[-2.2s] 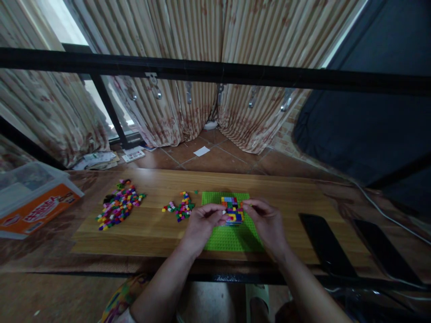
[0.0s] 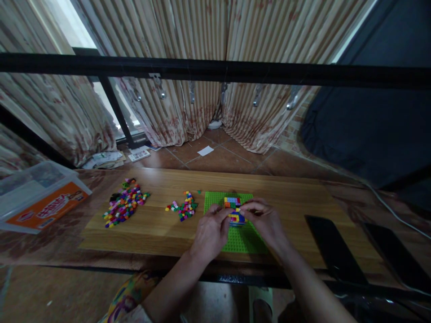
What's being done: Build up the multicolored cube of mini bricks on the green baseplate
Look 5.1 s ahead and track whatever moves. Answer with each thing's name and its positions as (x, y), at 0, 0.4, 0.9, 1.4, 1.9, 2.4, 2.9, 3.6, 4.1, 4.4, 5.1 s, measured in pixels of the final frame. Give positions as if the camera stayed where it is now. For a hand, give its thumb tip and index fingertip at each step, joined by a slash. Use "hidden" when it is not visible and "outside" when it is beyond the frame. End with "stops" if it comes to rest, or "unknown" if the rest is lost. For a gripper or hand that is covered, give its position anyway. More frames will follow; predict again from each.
teal mini brick: hidden hidden hidden hidden hidden hidden (226, 213) (262, 207) (250, 207) (244, 207) (243, 206)
left hand: (229, 218)/(236, 211) (236, 223)/(239, 207) (241, 227)/(241, 209) (187, 207)/(194, 200) (196, 209)/(195, 206) (196, 204)/(199, 202) (230, 216)/(230, 211) (222, 223)/(223, 215) (219, 212)/(221, 210) stops
right hand: (240, 210)/(239, 210) (251, 202)/(251, 201) (248, 204)/(248, 203) (252, 207)/(251, 204) (249, 208)/(246, 206) (253, 206)/(249, 205) (234, 219)/(227, 209) (261, 212)/(256, 208) (253, 211)/(249, 209) (246, 210)/(243, 211) (243, 211)/(245, 209)

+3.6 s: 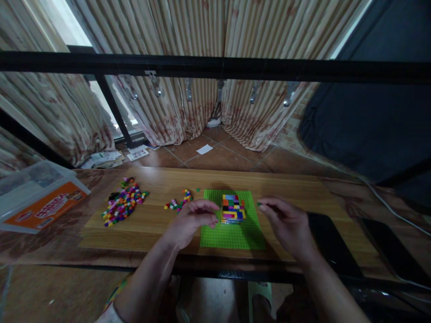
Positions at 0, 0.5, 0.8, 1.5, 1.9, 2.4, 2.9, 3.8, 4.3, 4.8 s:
teal mini brick: (259, 204) (248, 204) (241, 204) (241, 204) (241, 205) (232, 211) (241, 208) (256, 203) (246, 207) (242, 206)
left hand: (220, 220)/(221, 212) (217, 209)/(219, 207) (217, 208)/(220, 206) (216, 209)/(219, 207) (223, 212)/(224, 208) (234, 213)/(234, 207) (238, 217)/(237, 212) (228, 204)/(227, 208) (225, 208)/(226, 208) (224, 211)/(226, 209)
right hand: (258, 208)/(253, 205) (251, 208)/(247, 206) (244, 207)/(241, 208) (240, 208)/(243, 206) (239, 207)/(243, 206) (234, 217)/(232, 210) (236, 223)/(231, 220) (254, 207)/(253, 205) (245, 208)/(245, 208) (241, 207)/(243, 208)

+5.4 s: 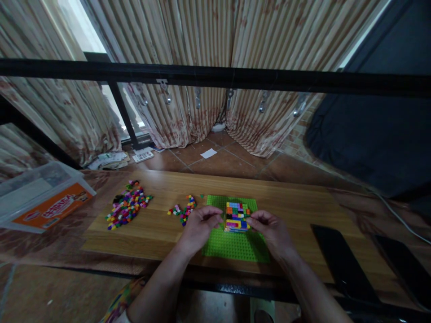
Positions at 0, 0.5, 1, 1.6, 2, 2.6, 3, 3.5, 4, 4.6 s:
yellow mini brick: hidden hidden hidden hidden hidden (236, 223) (244, 231) (261, 217) (244, 219) (244, 220)
left hand: (222, 216)/(224, 214) (220, 214)/(222, 212) (225, 219)/(227, 217) (186, 203)/(195, 198) (185, 202)/(193, 199) (233, 227)/(234, 215) (241, 232)/(243, 221) (227, 220)/(232, 216) (222, 217)/(228, 215) (221, 218)/(228, 216)
right hand: (248, 217)/(251, 220) (248, 209)/(250, 213) (245, 209)/(248, 213) (261, 203)/(261, 208) (260, 204)/(260, 209) (241, 229)/(237, 225) (244, 235)/(242, 235) (259, 219)/(258, 218) (244, 220)/(244, 221) (246, 220)/(243, 221)

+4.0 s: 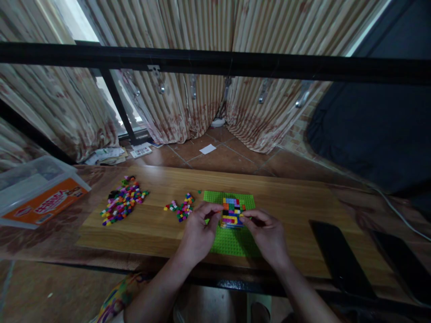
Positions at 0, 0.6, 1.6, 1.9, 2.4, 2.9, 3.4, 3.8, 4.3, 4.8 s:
orange-red mini brick: hidden hidden hidden (225, 211) (238, 225) (252, 214) (244, 214) (245, 215) (246, 216) hidden
left hand: (219, 214)/(225, 212) (218, 215)/(224, 213) (221, 216)/(226, 214) (223, 216)/(227, 212) (237, 229)/(240, 220) (231, 222)/(235, 216) (236, 231)/(241, 213) (235, 231)/(240, 215) (234, 232)/(239, 216) (195, 203)/(195, 196)
right hand: (242, 217)/(241, 217) (243, 217)/(241, 217) (242, 217)/(239, 217) (248, 215)/(245, 211) (241, 229)/(237, 226) (254, 216)/(250, 216) (246, 216)/(244, 215) (245, 215)/(245, 216) (245, 215)/(246, 216) (247, 211)/(246, 214)

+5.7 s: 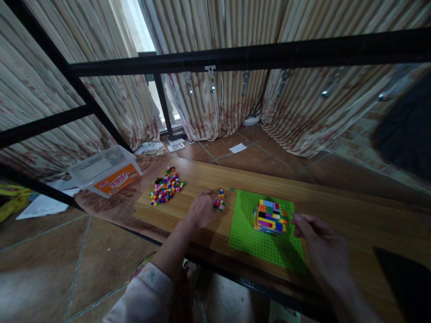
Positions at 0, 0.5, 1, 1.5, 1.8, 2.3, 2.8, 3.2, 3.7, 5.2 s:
dark green mini brick: hidden hidden hidden hidden hidden (270, 216) (267, 217) (242, 203) hidden (210, 212)
left hand: (217, 208)/(222, 204) (218, 212)/(225, 210) (220, 208)/(224, 210) (221, 209)/(226, 209) (236, 208)/(237, 208) (268, 215)/(266, 210) (265, 215)/(265, 216) (242, 205)/(245, 206) (218, 209)/(225, 208) (260, 227)/(266, 214)
right hand: (294, 216)/(293, 219) (293, 215)/(292, 218) (293, 215)/(291, 218) (294, 214)/(290, 217) (295, 213)/(291, 215) (271, 224)/(268, 214) (269, 223)/(265, 217) (299, 214)/(296, 208) (283, 220)/(277, 218) (277, 212)/(279, 204)

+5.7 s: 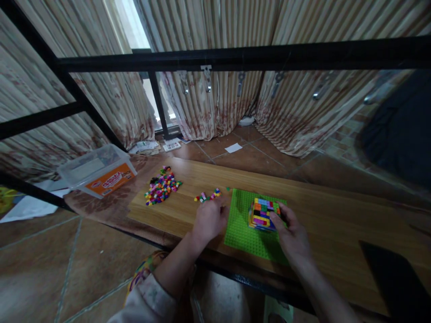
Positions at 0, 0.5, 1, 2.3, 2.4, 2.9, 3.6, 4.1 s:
left hand: (226, 208)/(229, 203) (214, 201)/(219, 202) (224, 200)/(227, 202) (264, 214)/(268, 214) (264, 214)/(268, 212) (264, 215)/(268, 211) (211, 194)/(211, 195) (228, 190)/(230, 187)
right hand: (271, 212)/(273, 203) (291, 206)/(283, 204) (295, 205)/(283, 204) (286, 205)/(276, 207) (284, 206)/(275, 206) (270, 210)/(272, 203) (274, 211)/(275, 203) (286, 206)/(282, 204)

